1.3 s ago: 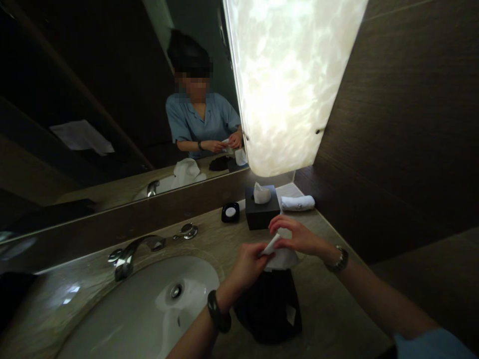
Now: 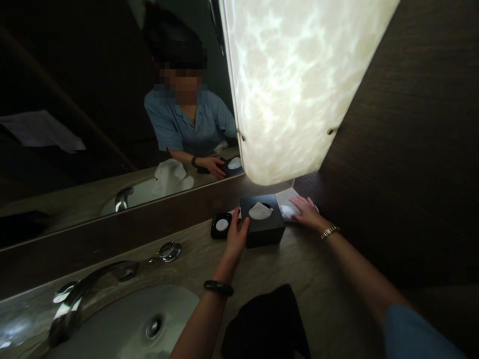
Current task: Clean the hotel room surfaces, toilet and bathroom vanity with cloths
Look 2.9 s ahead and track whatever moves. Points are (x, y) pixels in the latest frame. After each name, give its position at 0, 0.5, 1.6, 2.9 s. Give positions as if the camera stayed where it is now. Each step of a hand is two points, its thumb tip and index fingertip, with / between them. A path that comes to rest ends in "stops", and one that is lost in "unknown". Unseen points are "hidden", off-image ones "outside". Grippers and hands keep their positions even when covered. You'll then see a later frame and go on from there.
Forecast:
dark cleaning cloth: (266, 327) (266, 327) (294, 329) (189, 249)
black soap dish: (222, 225) (226, 225) (233, 222) (222, 236)
black tissue box: (262, 221) (273, 219) stops
rolled white towel: (301, 211) (308, 220) (309, 222) hidden
left hand: (246, 217)/(237, 207) (230, 219)/(221, 212) (229, 227)/(229, 214) unknown
right hand: (292, 212)/(290, 201) (302, 234)/(300, 223) (298, 352)/(279, 333) (162, 262)/(167, 251)

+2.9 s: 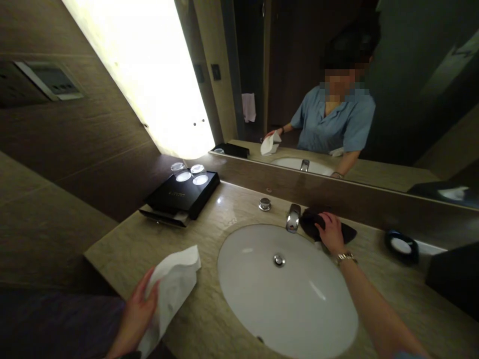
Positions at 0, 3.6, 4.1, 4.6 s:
dark cleaning cloth: (326, 227) (255, 98) outside outside
white cleaning cloth: hidden (225, 214) (236, 207) (234, 210)
right hand: (315, 222)/(317, 217) (226, 131)/(219, 118) (190, 33)/outside outside

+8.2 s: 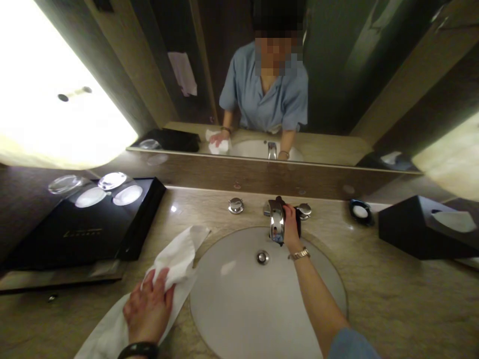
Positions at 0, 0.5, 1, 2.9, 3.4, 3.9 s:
dark cleaning cloth: (288, 219) (274, 227) hidden (277, 357) (294, 238) (398, 333)
white cleaning cloth: (150, 294) (157, 298) (156, 296) outside (88, 356) outside
left hand: (168, 282)/(164, 271) (170, 287)/(169, 273) (170, 286)/(171, 271) outside outside outside
right hand: (281, 221)/(280, 206) (269, 222)/(265, 213) unknown

